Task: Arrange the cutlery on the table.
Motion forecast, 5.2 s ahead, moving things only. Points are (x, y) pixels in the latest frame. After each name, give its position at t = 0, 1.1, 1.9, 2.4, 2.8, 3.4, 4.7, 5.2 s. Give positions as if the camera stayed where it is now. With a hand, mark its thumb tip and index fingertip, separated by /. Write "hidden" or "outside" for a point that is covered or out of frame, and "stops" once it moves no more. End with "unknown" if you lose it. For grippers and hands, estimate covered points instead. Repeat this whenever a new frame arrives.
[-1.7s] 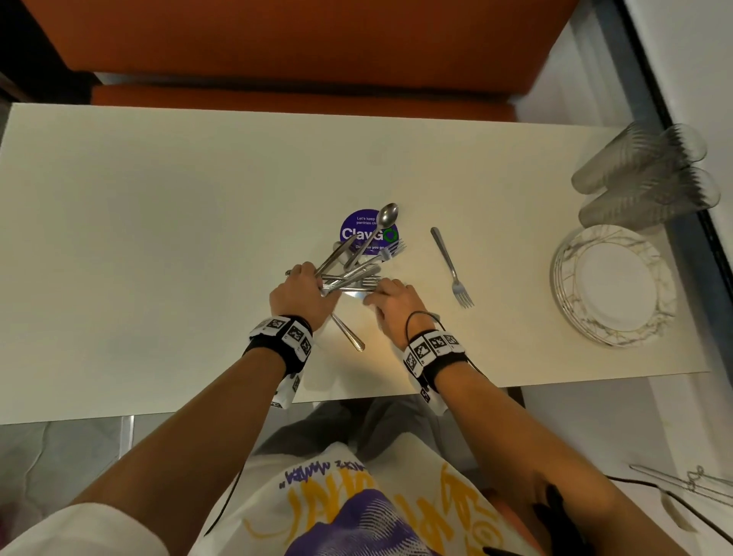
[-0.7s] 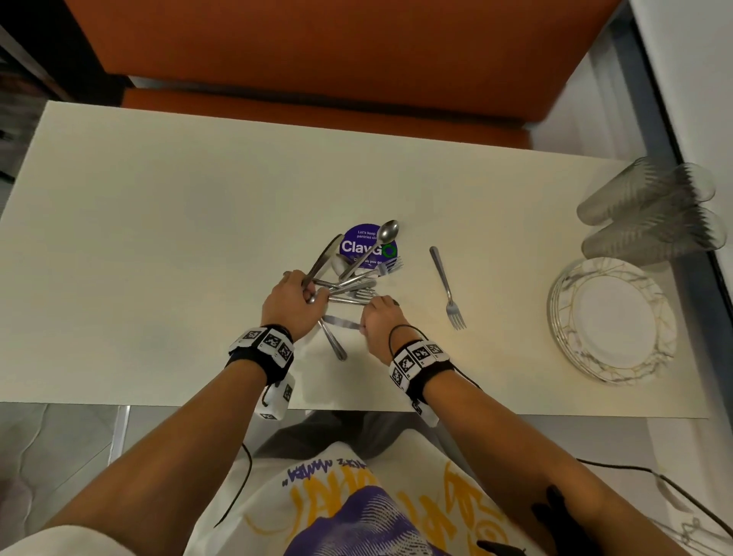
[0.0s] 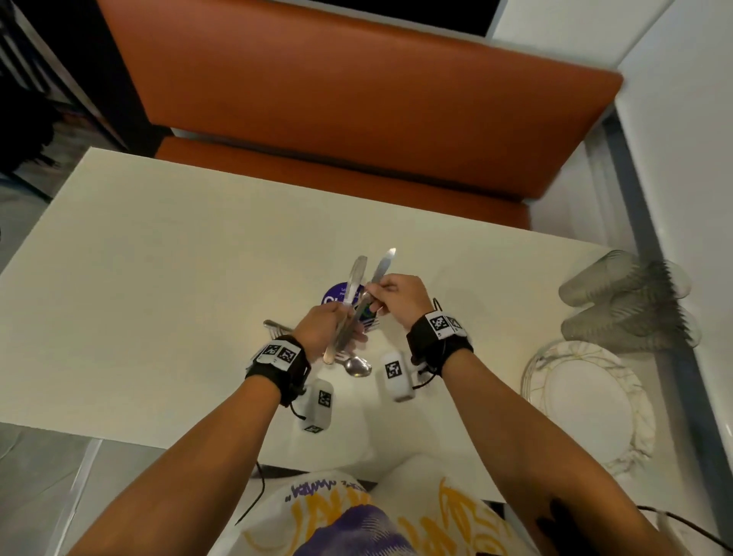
silver table knife: (350, 293) (341, 309) (343, 273) (361, 258) (357, 281) (356, 274) (306, 291) (306, 291)
silver spoon: (351, 310) (351, 310) (351, 310) (351, 310) (351, 310) (351, 310) (342, 321) (280, 291)
left hand: (346, 314)/(358, 323) (335, 309)/(351, 335) (317, 281)/(321, 277) (329, 273)/(331, 270) (328, 296)/(331, 292) (323, 288)/(327, 286) (312, 310)/(317, 298) (279, 299)/(295, 308)
right hand: (370, 288)/(372, 298) (378, 275)/(374, 268) (392, 278)/(392, 275) (396, 272)/(393, 272) (393, 303)/(392, 304) (392, 302)/(390, 299) (383, 303)/(381, 302) (326, 283)/(324, 280)

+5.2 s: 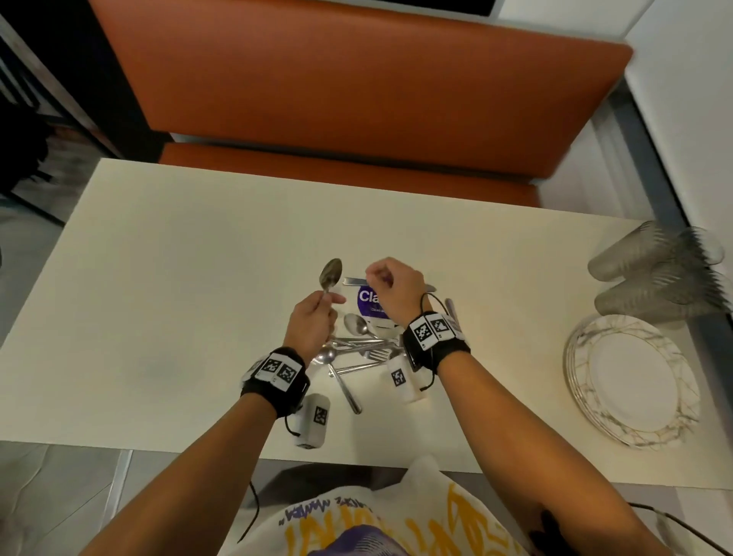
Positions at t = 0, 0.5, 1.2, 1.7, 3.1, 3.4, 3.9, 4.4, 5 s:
silver spoon: (329, 287) (296, 305) (359, 305) (308, 307) (352, 314) (354, 314) (362, 314) (373, 309) (410, 313)
silver spoon: (349, 350) (349, 350) (349, 350) (349, 350) (353, 312) hidden hidden hidden hidden
silver spoon: (359, 367) (359, 367) (359, 367) (359, 367) (359, 367) (359, 367) (359, 367) (402, 355) (402, 311)
left hand: (327, 295)/(343, 303) (292, 316)/(307, 321) (355, 308)/(371, 311) (300, 317)/(314, 323) (346, 313)/(366, 317) (352, 310)/(367, 319) (353, 324)/(364, 333) (363, 314)/(374, 330) (416, 302)/(427, 316)
right hand: (373, 275)/(370, 273) (360, 317)/(358, 314) (377, 283)/(382, 280) (347, 314)/(337, 312) (372, 291)/(376, 292) (373, 293)/(378, 292) (409, 353)/(421, 357) (443, 336)/(439, 340) (441, 272)/(435, 267)

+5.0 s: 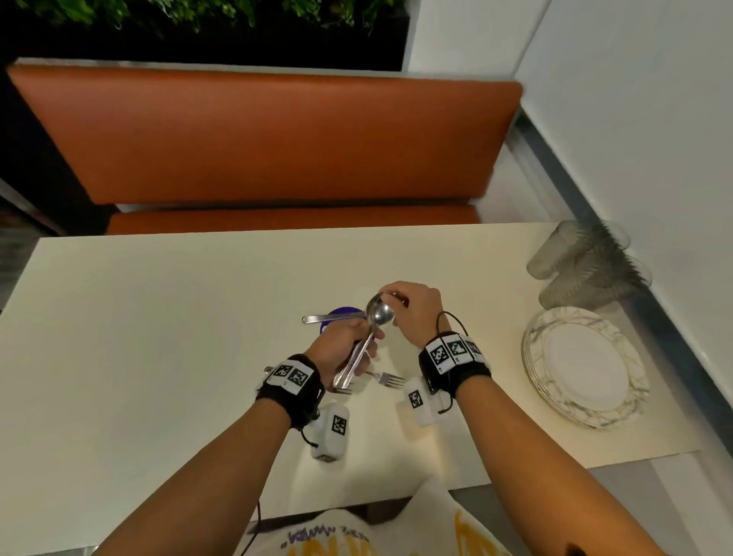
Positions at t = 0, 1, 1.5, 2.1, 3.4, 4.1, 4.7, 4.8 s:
silver spoon: (364, 339) (375, 312) (353, 327) (357, 324) (348, 328) stops
silver fork: (419, 347) (419, 347) (419, 347) (419, 347) (419, 347) (419, 347) (444, 313) (450, 301)
silver fork: (384, 377) (384, 377) (384, 377) (384, 377) (379, 324) (378, 310) (413, 290) (421, 292)
left hand: (369, 327)/(381, 340) (370, 323)/(383, 331) (332, 333)/(333, 330) (335, 333)/(334, 330) (372, 331)/(379, 337) (384, 320)/(395, 323) (412, 299)/(425, 301) (420, 302)/(435, 303)
right hand: (388, 296)/(382, 292) (383, 296)/(382, 301) (383, 323)/(379, 326) (383, 322)/(380, 326) (407, 303)/(406, 305) (434, 371)/(438, 372) (453, 311)/(446, 304) (454, 297)/(458, 286)

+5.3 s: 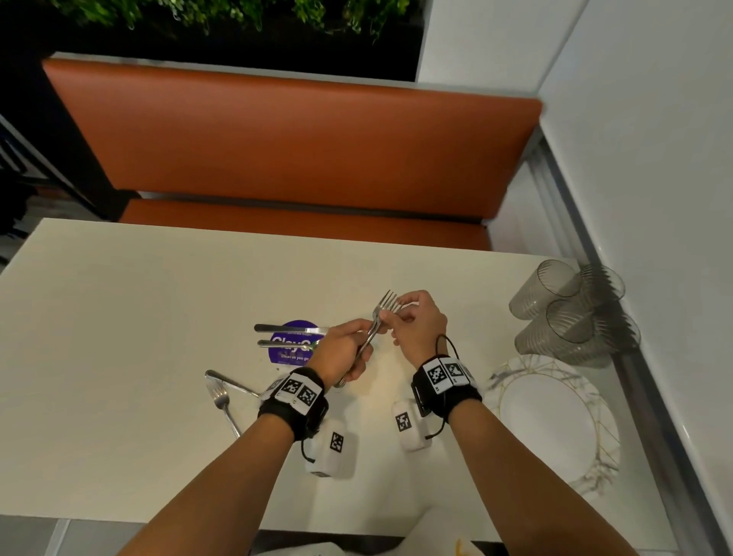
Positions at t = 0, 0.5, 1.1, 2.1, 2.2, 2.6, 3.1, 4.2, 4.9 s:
silver fork: (371, 328) (319, 325) (211, 339) (257, 334) (254, 350) (251, 365) (193, 333) (239, 354) (290, 350)
silver fork: (235, 384) (235, 384) (228, 392) (227, 343) hidden hidden hidden hidden hidden
silver fork: (226, 409) (226, 409) (226, 409) (226, 409) (226, 409) (226, 409) (226, 409) (232, 354) hidden
left hand: (362, 335)/(382, 335) (308, 336)/(319, 343) (202, 351)/(209, 363) (250, 342)/(263, 353) (252, 348)/(265, 359) (254, 353)/(270, 368) (183, 354)/(189, 364) (238, 348)/(259, 359) (262, 359)/(267, 350)
right hand: (381, 310)/(400, 303) (336, 301)/(334, 303) (263, 389)/(283, 387) (283, 319)/(281, 318) (281, 321)/(279, 319) (285, 320)/(291, 321) (234, 367)/(236, 358) (270, 315)/(278, 309) (326, 351)/(325, 347)

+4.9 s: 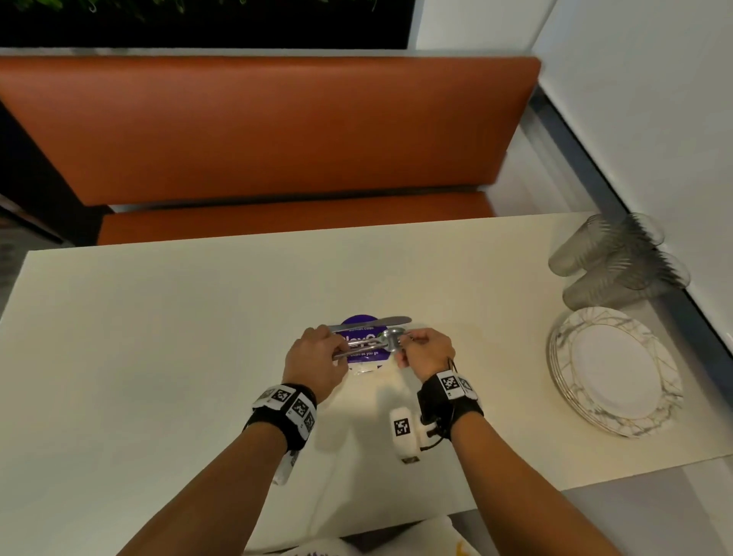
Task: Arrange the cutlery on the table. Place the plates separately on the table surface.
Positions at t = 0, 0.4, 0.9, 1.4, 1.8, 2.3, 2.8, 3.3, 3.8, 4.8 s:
silver fork: (369, 347) (381, 357) (383, 359) (402, 360) stops
white marble-rimmed plate: (616, 370) (616, 370) (616, 370) (616, 370) (616, 370) (599, 373) (494, 344) (400, 306) (461, 255) (443, 268)
white marble-rimmed plate: hidden hidden hidden hidden hidden hidden hidden (340, 325) (321, 296) (353, 296)
left hand: (343, 362)/(344, 352) (348, 371)/(352, 362) (355, 364)/(353, 353) (476, 346)/(486, 349) (576, 335)/(553, 328) (556, 360)/(550, 355) (444, 314)/(453, 318) (307, 309)/(289, 311) (275, 307)/(249, 316) (311, 291)/(292, 293)
right hand: (405, 341)/(404, 338) (404, 353)/(405, 353) (418, 351)/(421, 349) (548, 349)/(540, 343) (652, 349)/(646, 339) (632, 359)/(651, 354) (543, 321)/(554, 322) (466, 277)/(461, 283) (508, 277)/(507, 267) (490, 283)/(501, 281)

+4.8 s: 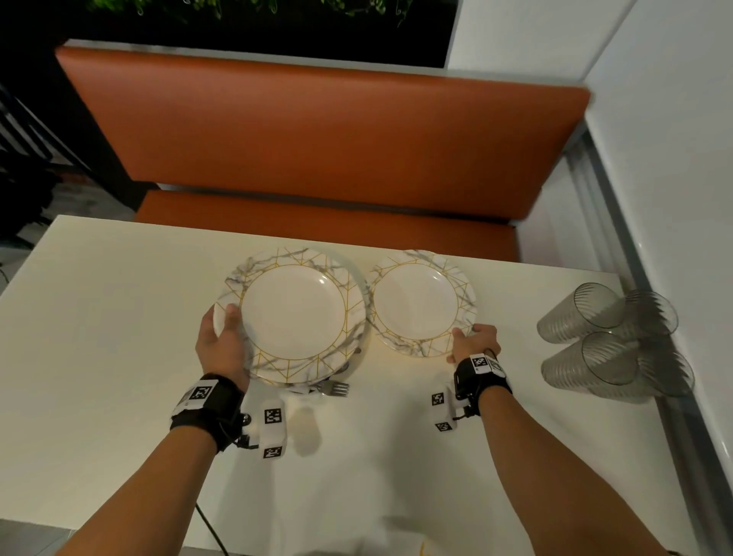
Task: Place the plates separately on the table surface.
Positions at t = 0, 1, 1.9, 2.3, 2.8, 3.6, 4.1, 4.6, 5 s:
white marble-rimmed plate: (291, 315) (363, 377) (413, 475) (413, 477) (411, 466) stops
white marble-rimmed plate: hidden (266, 366) (247, 401) (254, 405) (266, 411) (273, 303) (243, 286) (225, 280) (219, 280)
white marble-rimmed plate: hidden hidden hidden hidden hidden (147, 312) (84, 308) (90, 308) (93, 313)
left hand: (233, 304)/(226, 300) (203, 338)/(205, 333) (168, 390)/(179, 380) (175, 394)/(174, 387) (197, 389)/(205, 383) (72, 288)/(101, 294) outside/(33, 309) (1, 295)/(40, 308) (8, 302)/(43, 306)
right hand: (457, 331)/(472, 332) (426, 369)/(434, 360) (472, 481)/(475, 486) (475, 487)/(480, 486) (412, 435)/(412, 427) (319, 308)/(338, 303) (282, 296)/(295, 294) (265, 300)/(276, 296) (259, 301)/(271, 298)

